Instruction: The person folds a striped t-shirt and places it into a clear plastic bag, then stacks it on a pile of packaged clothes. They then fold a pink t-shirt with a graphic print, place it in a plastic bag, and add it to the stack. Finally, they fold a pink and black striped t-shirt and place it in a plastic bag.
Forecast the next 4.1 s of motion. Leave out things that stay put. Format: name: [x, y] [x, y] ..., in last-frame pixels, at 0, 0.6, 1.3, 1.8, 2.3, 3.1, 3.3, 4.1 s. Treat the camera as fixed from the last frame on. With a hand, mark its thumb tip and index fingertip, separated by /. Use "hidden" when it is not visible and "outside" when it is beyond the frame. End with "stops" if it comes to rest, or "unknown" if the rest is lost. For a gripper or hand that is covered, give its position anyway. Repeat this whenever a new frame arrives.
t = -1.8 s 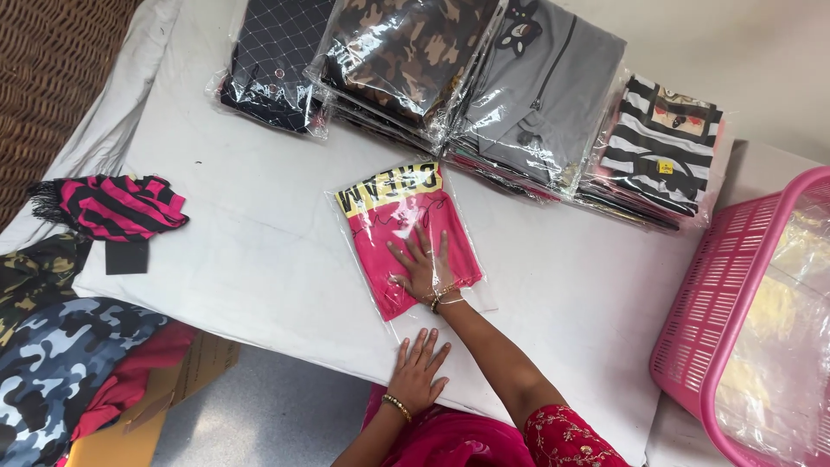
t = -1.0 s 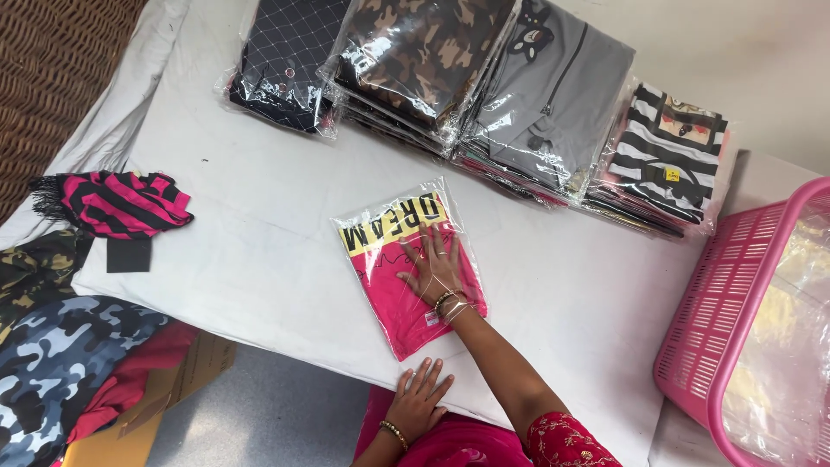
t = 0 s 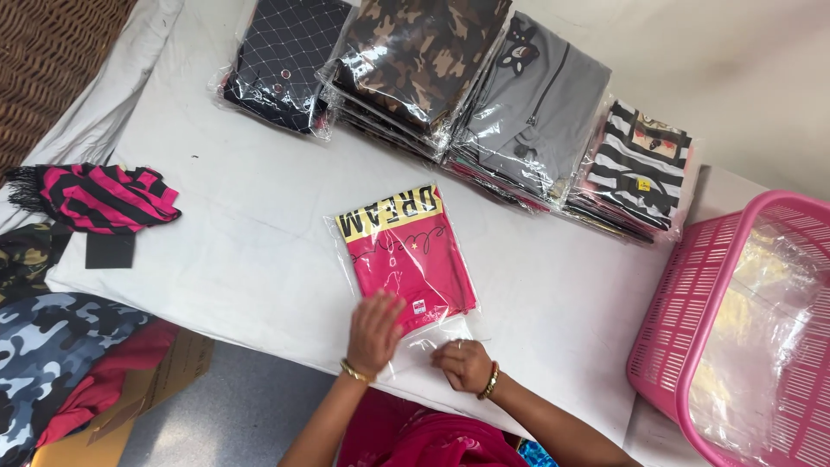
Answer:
bagged pink DREAM t-shirt: [406, 259] [405, 263] [404, 266] [407, 258] [408, 258] [409, 257] [411, 256] [423, 271]
left hand: [402, 326]/[402, 299] [396, 239]/[378, 207] [360, 340]/[352, 335] [362, 326]/[364, 328] [367, 335]/[367, 340] [362, 328]/[360, 332] [365, 328]/[361, 331] [387, 331]/[367, 322]
right hand: [444, 352]/[434, 349] [408, 234]/[413, 201] [489, 317]/[493, 307] [474, 308]/[471, 312] [470, 316]/[473, 322] [473, 314]/[477, 323] [481, 307]/[480, 315] [478, 321]/[488, 310]

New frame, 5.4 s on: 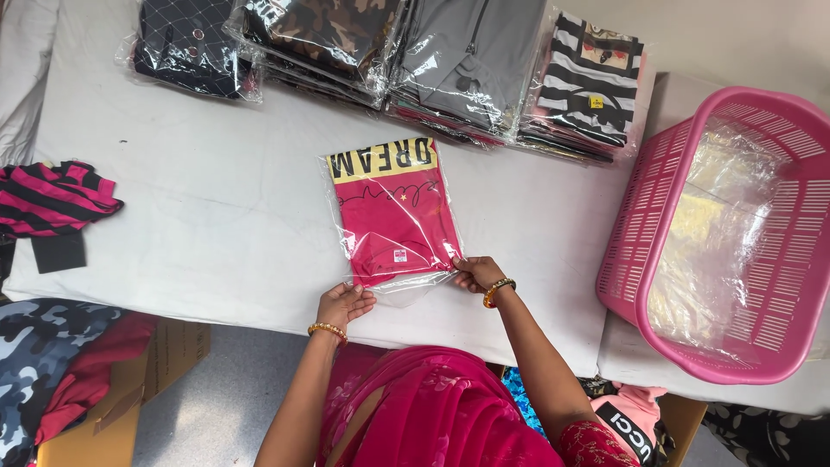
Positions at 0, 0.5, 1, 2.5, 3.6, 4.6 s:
left hand: [360, 285]/[361, 289] [352, 277]/[341, 278] [356, 271]/[330, 260] [357, 287]/[386, 270] [372, 252]/[348, 228] [351, 266]/[333, 258]
right hand: [453, 259]/[458, 271] [448, 249]/[462, 257] [449, 253]/[457, 238] [451, 268]/[430, 251] [414, 247]/[425, 217] [451, 247]/[456, 253]

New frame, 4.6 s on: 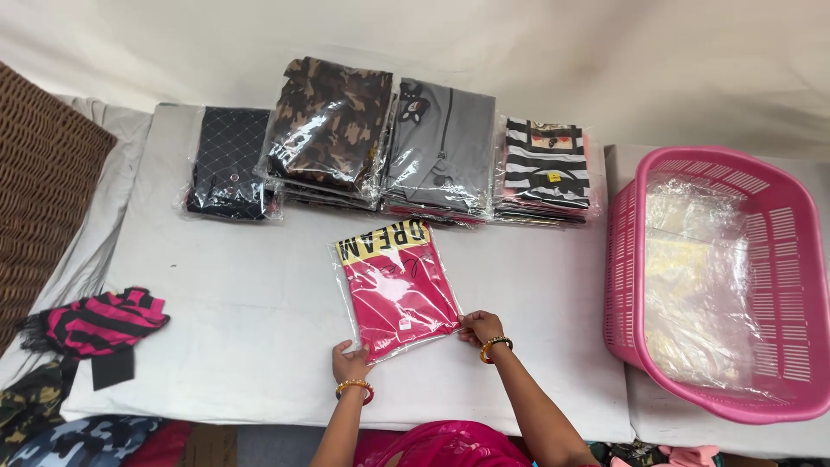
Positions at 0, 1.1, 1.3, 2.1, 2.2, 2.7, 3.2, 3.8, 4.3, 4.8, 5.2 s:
bagged pink DREAM t-shirt: [397, 289] [481, 110] [465, 116] [451, 138] stops
left hand: [368, 346]/[351, 341] [408, 162]/[405, 136] [401, 163]/[398, 141] [423, 199]/[441, 175] [415, 199]/[442, 183] [419, 201]/[434, 185] [415, 201]/[423, 194] [400, 195]/[388, 190] [391, 191]/[391, 196] [386, 176]/[390, 179] [394, 176]/[389, 184]
right hand: [458, 315]/[464, 321] [535, 190]/[538, 179] [492, 192]/[500, 186] [483, 202]/[488, 202] [482, 202]/[487, 202] [486, 197]/[491, 197] [484, 202]/[490, 200] [489, 201]/[496, 197] [489, 198]/[489, 208] [497, 185]/[497, 195] [490, 195]/[498, 197]

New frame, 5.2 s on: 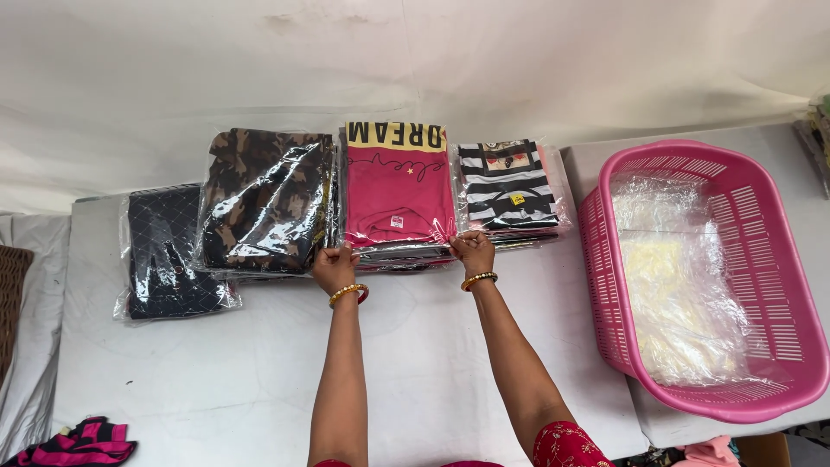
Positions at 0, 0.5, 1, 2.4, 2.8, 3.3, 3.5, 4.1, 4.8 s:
left hand: [346, 241]/[343, 250] [364, 263]/[337, 266] [357, 249]/[346, 247] [399, 247]/[403, 257] [400, 250]/[405, 258] [402, 254]/[406, 262] [400, 255]/[404, 264] [357, 257]/[371, 264] [270, 274]/[271, 284]
right hand: [452, 236]/[461, 237] [452, 244]/[461, 232] [454, 240]/[461, 231] [459, 237]/[462, 242] [437, 249]/[447, 254] [428, 250]/[441, 254] [439, 247]/[445, 254] [449, 245]/[447, 254] [448, 250]/[457, 250]

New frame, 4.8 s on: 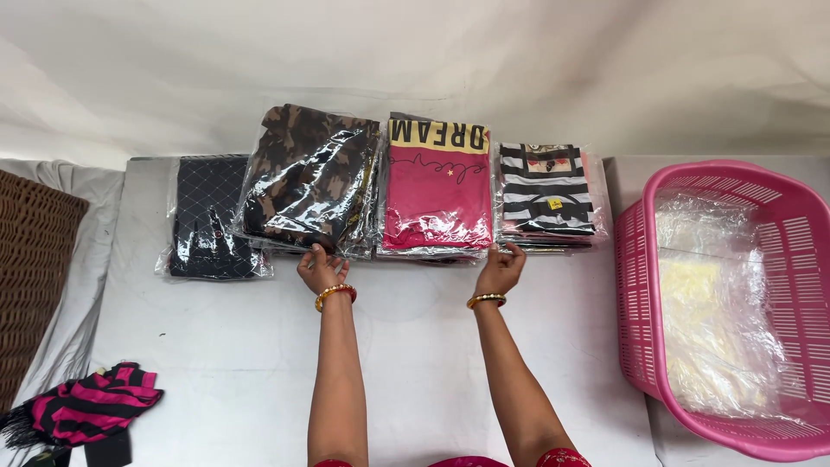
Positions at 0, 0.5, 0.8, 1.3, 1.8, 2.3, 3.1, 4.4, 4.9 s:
bagged camouflage garment: [311, 179] [299, 175] [298, 171] [304, 167] [313, 162] [310, 164] [322, 167] stops
left hand: [313, 245]/[312, 254] [326, 237]/[323, 245] [310, 237]/[299, 246] [252, 216]/[244, 226] [265, 216]/[257, 225] [268, 221]/[257, 227] [403, 338]/[395, 313] [270, 380]/[253, 370] [191, 364]/[171, 369]
right hand: [487, 243]/[496, 244] [341, 244]/[348, 233] [344, 231]/[356, 233] [354, 226]/[357, 232] [366, 222]/[366, 228] [369, 227]/[378, 211] [680, 324]/[699, 310] unknown

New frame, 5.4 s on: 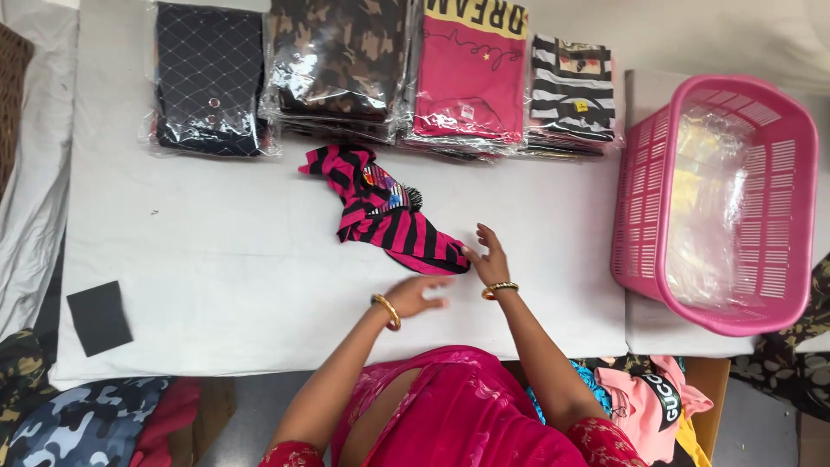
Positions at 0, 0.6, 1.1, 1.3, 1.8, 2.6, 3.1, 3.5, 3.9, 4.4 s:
pink and black striped t-shirt: [385, 211] [434, 222] [535, 187] [570, 204] [482, 245] [526, 229] [504, 230] [485, 228] [486, 225] [482, 213]
left hand: [442, 304]/[448, 276] [333, 208]/[331, 193] [381, 137]/[389, 124] [398, 192]/[410, 182] [386, 291]/[394, 289] [387, 219]/[388, 186] [390, 148]/[400, 125] [387, 278]/[395, 276] [390, 266]/[388, 260] [382, 255]/[366, 225]
right hand: [462, 252]/[478, 225] [516, 217]/[512, 218] [614, 153]/[605, 162] [602, 210]/[614, 197] [538, 297]/[528, 284] [584, 239]/[592, 222] [573, 196]/[572, 189] [524, 292]/[526, 280] [530, 269]/[535, 263] [529, 256]/[537, 232]

